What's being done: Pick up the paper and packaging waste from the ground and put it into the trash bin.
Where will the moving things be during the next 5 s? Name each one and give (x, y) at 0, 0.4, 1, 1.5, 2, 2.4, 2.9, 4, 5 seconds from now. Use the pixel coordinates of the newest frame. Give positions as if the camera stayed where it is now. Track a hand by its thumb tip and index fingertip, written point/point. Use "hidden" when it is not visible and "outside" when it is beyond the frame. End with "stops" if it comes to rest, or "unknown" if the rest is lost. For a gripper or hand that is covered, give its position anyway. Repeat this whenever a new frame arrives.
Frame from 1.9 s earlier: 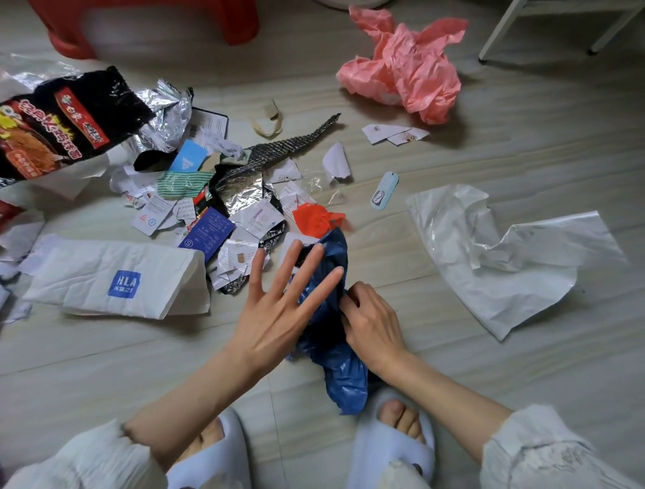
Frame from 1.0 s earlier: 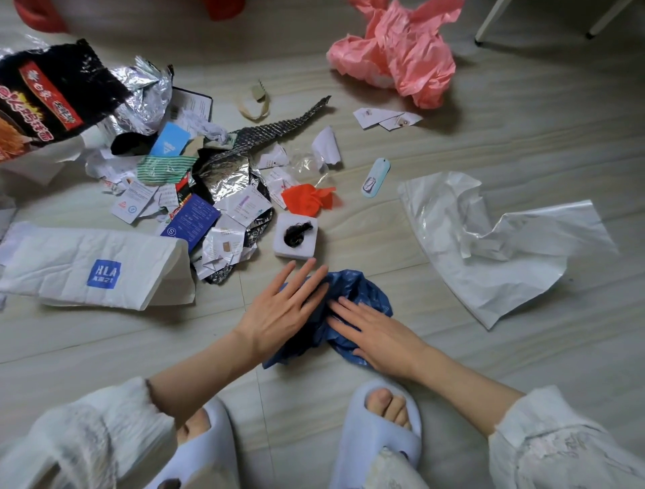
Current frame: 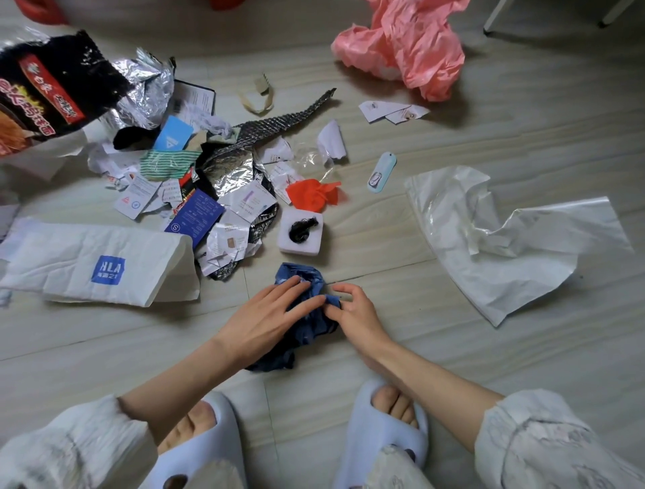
dark blue plastic bag: (297, 318) (267, 310) (176, 320) hidden outside outside outside hidden hidden
white foam block with black center: (300, 232) (300, 232) (228, 211) outside outside outside outside hidden hidden
translucent white plastic bag: (506, 242) (506, 242) (506, 242) (506, 242) (506, 242) (506, 242) (506, 242) (506, 242) (361, 281)
left hand: (282, 314)/(314, 293) (247, 332)/(266, 303) (166, 322)/(176, 271) unknown
right hand: (324, 307)/(330, 287) (301, 257)/(300, 195) (203, 258)/(203, 154) unknown

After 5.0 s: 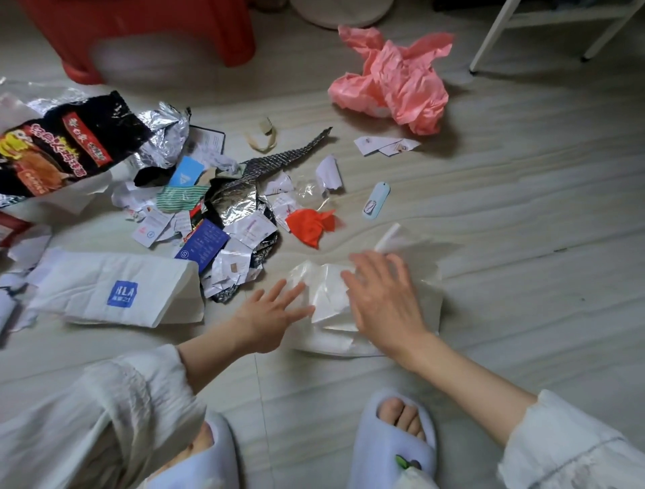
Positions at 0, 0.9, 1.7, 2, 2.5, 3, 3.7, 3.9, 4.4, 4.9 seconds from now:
translucent white plastic bag: (353, 302) (335, 338) (303, 321) (299, 326) (296, 341) (271, 315) (272, 317) (273, 318) (278, 319) (273, 327)
red plastic scrap: (309, 226) (309, 226) (309, 226) (309, 226) (309, 226) (291, 224) (314, 248) (347, 213) (319, 262) (319, 253)
light blue tag: (376, 201) (376, 201) (376, 201) (376, 201) (376, 201) (376, 201) (376, 201) (376, 194) (342, 239) (343, 228)
left hand: (278, 320)/(315, 299) (322, 314)/(294, 291) (294, 351)/(310, 316) (293, 373)/(318, 328) (292, 334)/(293, 285) (261, 297)/(263, 262) (259, 299)/(263, 266) (260, 301)/(263, 269) (263, 303)/(267, 272) (258, 313)/(260, 281)
right hand: (358, 300)/(351, 283) (333, 297)/(350, 293) (332, 292)/(322, 294) (310, 307)/(326, 269) (314, 309)/(322, 304) (319, 262)/(305, 217) (328, 251)/(330, 239) (370, 212)/(369, 204) (345, 280)/(338, 264) (328, 256)/(332, 241)

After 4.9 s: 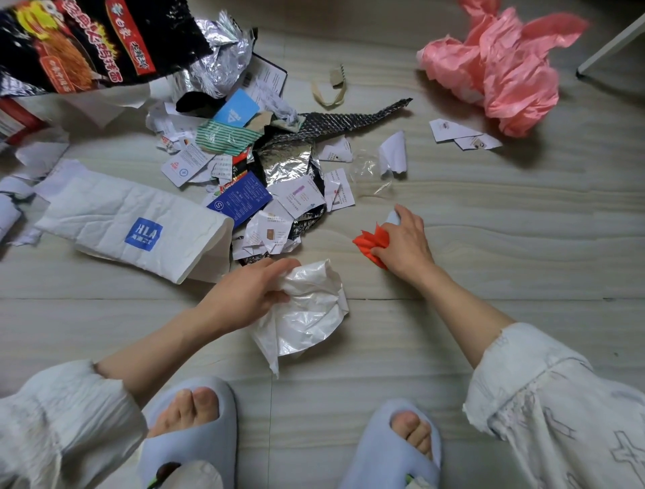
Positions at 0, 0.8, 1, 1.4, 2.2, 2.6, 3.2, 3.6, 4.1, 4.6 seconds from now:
translucent white plastic bag: (302, 311) (234, 304) outside hidden outside outside outside outside stops
red plastic scrap: (372, 244) (330, 208) (177, 183) hidden hidden hidden hidden hidden hidden hidden
left hand: (290, 291)/(299, 257) (216, 281)/(223, 224) outside unknown
right hand: (372, 246)/(378, 230) (341, 204)/(337, 189) (168, 173)/(158, 132) unknown

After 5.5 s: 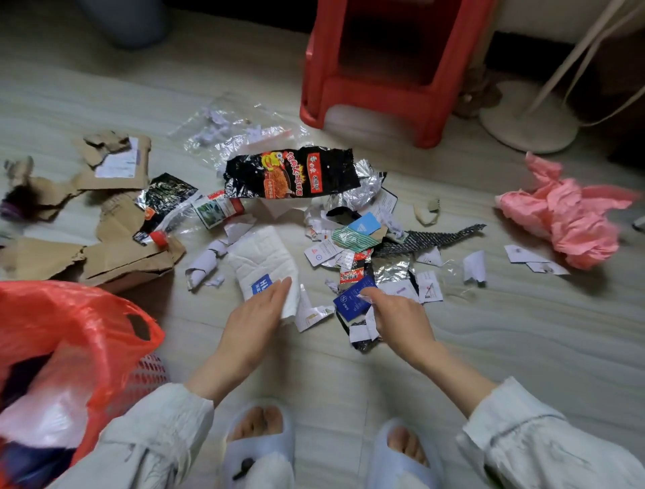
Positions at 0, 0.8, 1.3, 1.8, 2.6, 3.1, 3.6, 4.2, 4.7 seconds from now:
white HLA bag: (264, 270) outside (38, 402) (73, 387) (50, 401) stops
dark blue card: (354, 299) (354, 299) (354, 299) (354, 299) (354, 299) (354, 299) (347, 308) (356, 296) (331, 230)
long black bubble wrap strip: (433, 240) (433, 240) (433, 240) (433, 240) (433, 240) (433, 240) (433, 240) (432, 243) (354, 246)
small white paper labels: (312, 314) (312, 314) (312, 314) (312, 314) (312, 314) (312, 314) (313, 316) (302, 314) (230, 270)
left hand: (272, 311)/(286, 269) outside (92, 448)/(94, 385) (126, 423)/(108, 380) (86, 300)/(111, 247) (301, 313)/(306, 284) (312, 320)/(299, 298) (300, 313)/(300, 314) (203, 294)/(220, 278)
right hand: (380, 301)/(363, 283) outside (75, 410)/(66, 346) (23, 446)/(69, 351) (211, 321)/(214, 281) (377, 288)/(369, 276) (364, 313)/(356, 296) (368, 304)/(362, 296) (333, 234)/(331, 220)

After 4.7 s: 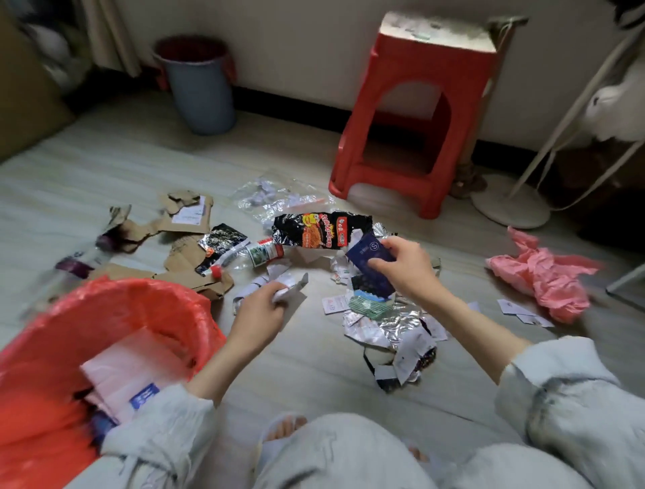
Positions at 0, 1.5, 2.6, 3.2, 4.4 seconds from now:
long black bubble wrap strip: (375, 283) (203, 305) (71, 321) (95, 392) (94, 371)
left hand: (278, 298)/(288, 289) (203, 309)/(199, 299) (109, 326)/(108, 312) (133, 404)/(140, 367) (232, 280)/(249, 269)
right hand: (370, 261)/(368, 253) (212, 310)/(214, 292) (106, 284)/(99, 288) (202, 345)/(208, 335) (308, 299)/(302, 279)

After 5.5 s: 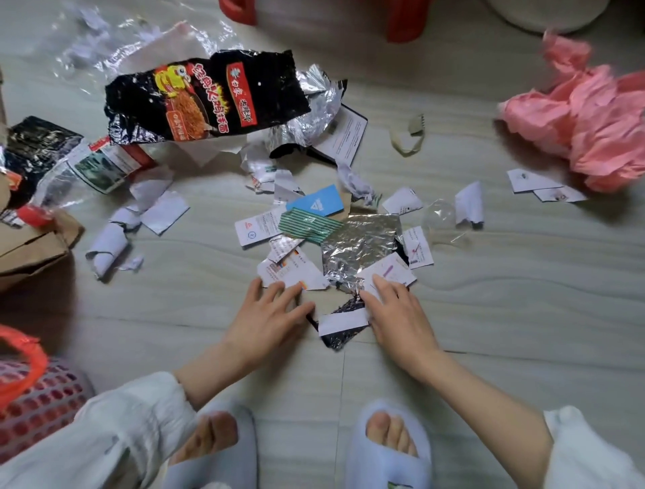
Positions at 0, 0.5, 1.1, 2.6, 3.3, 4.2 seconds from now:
short black bubble wrap piece with paper slip: (341, 325) (341, 325) (297, 311) (287, 295) (246, 286) outside
torn white printed paper: (388, 273) (368, 289) (349, 300) (389, 274) (378, 279) outside
left hand: (296, 324)/(301, 307) (313, 337)/(313, 287) (274, 324)/(287, 299) (244, 291)/(248, 284) (219, 294)/(226, 275) outside
right hand: (380, 336)/(369, 305) (361, 308)/(375, 261) (353, 318)/(356, 291) (400, 279)/(403, 274) (387, 287)/(394, 269) outside

